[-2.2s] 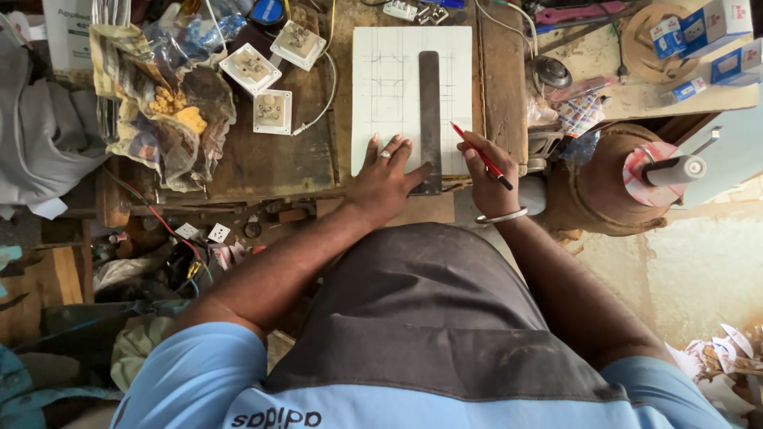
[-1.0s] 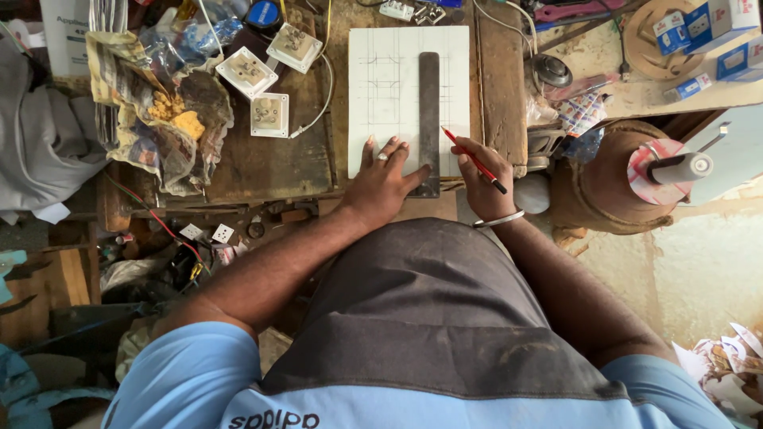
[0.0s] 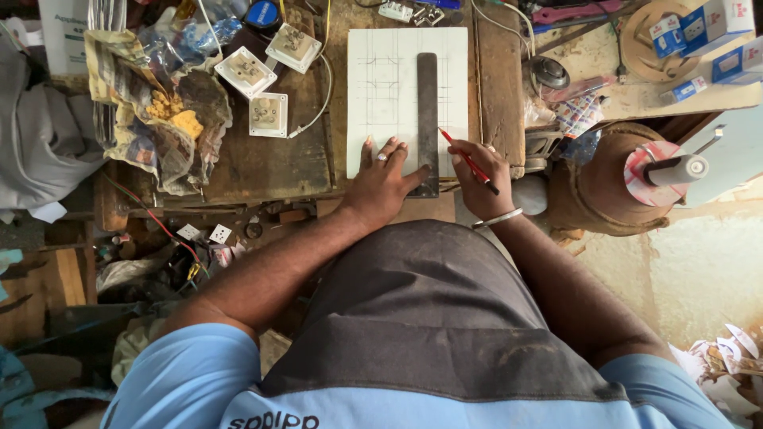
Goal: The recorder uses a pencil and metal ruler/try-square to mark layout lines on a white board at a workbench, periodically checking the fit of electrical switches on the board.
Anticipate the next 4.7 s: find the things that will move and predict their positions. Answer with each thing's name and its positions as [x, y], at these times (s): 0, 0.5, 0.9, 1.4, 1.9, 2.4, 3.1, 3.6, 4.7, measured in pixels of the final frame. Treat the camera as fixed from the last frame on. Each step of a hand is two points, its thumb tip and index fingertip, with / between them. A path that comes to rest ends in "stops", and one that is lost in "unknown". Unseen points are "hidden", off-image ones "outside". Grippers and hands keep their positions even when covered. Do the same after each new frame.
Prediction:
red pencil: [469, 161] [474, 147] [474, 129] [461, 109] [482, 116] [473, 154] [474, 151] [445, 156] [438, 161]
left hand: [404, 181]/[425, 170] [403, 183]/[424, 171] [402, 183]/[424, 170] [402, 186]/[424, 171] [401, 187]/[425, 169] [405, 183]/[428, 171] [406, 181]/[431, 171] [408, 185]/[434, 170] [413, 195]/[431, 175]
right hand: [455, 156]/[454, 142] [457, 141]/[455, 134] [461, 125]/[460, 117] [452, 105]/[451, 99] [462, 109]/[459, 109] [461, 154]/[462, 139] [459, 154]/[460, 134] [434, 153]/[432, 134] [427, 159]/[427, 140]

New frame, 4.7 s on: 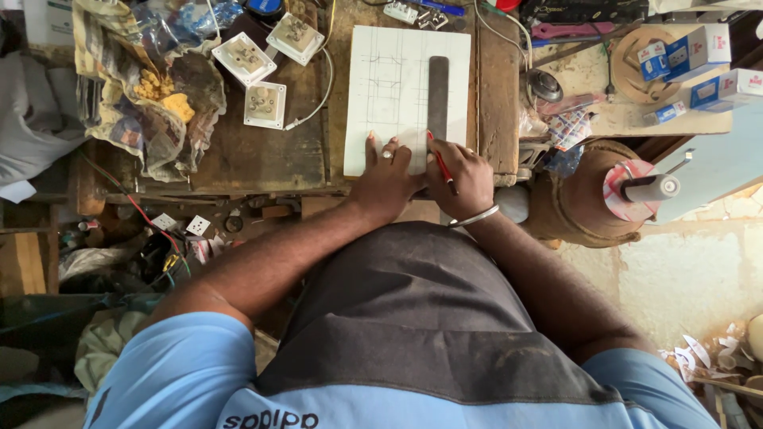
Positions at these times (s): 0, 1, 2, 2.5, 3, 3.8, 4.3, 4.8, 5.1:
white board with pencil layout lines: [408, 102] [408, 102] [408, 102] [408, 102] [417, 113] [427, 116] [440, 122] [444, 119] [447, 129]
metal try square: [438, 125] [437, 126] [347, 118] [306, 116] stops
red pencil: [442, 163] [439, 117] [519, 175] [505, 173] [499, 166] [501, 167] [526, 136] [530, 122] [533, 102]
left hand: [413, 195]/[432, 177] [413, 191]/[434, 175] [351, 185]/[356, 149] [301, 173]/[309, 146] [361, 165]/[350, 128] [397, 187]/[382, 140] [414, 215]/[417, 168] [396, 133]/[377, 90] [389, 172]/[380, 133]
right hand: [432, 160]/[433, 142] [434, 123]/[434, 100] [507, 169]/[503, 155] [498, 172]/[492, 154] [486, 167]/[487, 144] [482, 173]/[490, 144] [509, 142]/[519, 113] [513, 124]/[526, 98] [520, 106]/[526, 82]

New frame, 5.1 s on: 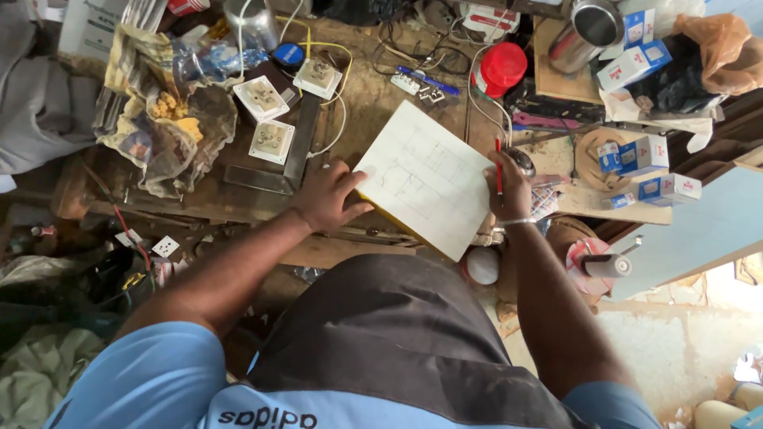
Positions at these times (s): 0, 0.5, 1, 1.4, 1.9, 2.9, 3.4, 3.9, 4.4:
red pencil: [498, 170] [527, 199] [499, 186] [496, 186] stops
right hand: [487, 172]/[494, 153] [515, 189]/[510, 180] [496, 176]/[488, 173] [484, 175]/[482, 169] [478, 171]/[477, 167] [470, 180]/[468, 175] stops

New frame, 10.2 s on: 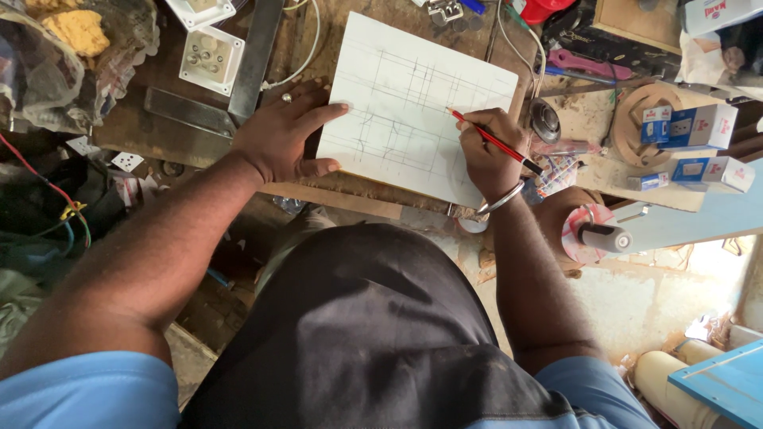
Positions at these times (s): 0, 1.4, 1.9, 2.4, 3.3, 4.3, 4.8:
white board with pencil layout lines: [416, 111] [419, 111] [417, 120] [418, 152] [411, 118] [387, 116] [387, 114]
metal try square: [253, 67] [253, 67] [253, 67] [253, 67] [244, 66] [373, 161] [404, 143]
red pencil: [496, 141] [498, 139] [532, 123] [512, 186] [451, 216] [439, 196] [440, 197]
left hand: [337, 172]/[346, 104] [340, 167]/[346, 102] [334, 168]/[345, 100] [326, 148]/[327, 98] [220, 144]/[214, 93] [334, 222]/[357, 203] [353, 212]/[389, 188]
right hand: [468, 123]/[469, 119] [474, 122]/[473, 118] [515, 94]/[516, 78] [475, 192]/[511, 155] [429, 217]/[451, 188] [415, 193]/[439, 164] [414, 197]/[438, 167]

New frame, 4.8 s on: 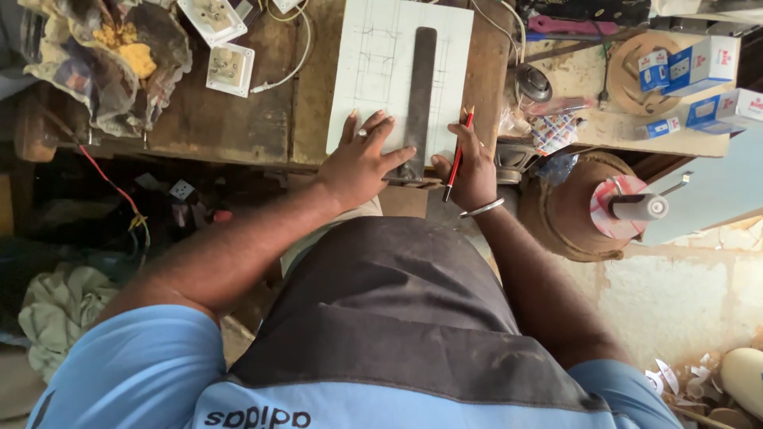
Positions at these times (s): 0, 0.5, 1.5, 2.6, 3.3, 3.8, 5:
red pencil: [459, 155] [457, 158] [457, 156] [463, 147] [461, 146] [468, 123] [459, 107]
right hand: [436, 159]/[453, 127] [434, 161]/[454, 128] [433, 160]/[453, 127] [447, 129]/[444, 119] [448, 133]/[444, 125] [452, 109]/[453, 100] [445, 97]/[443, 91]

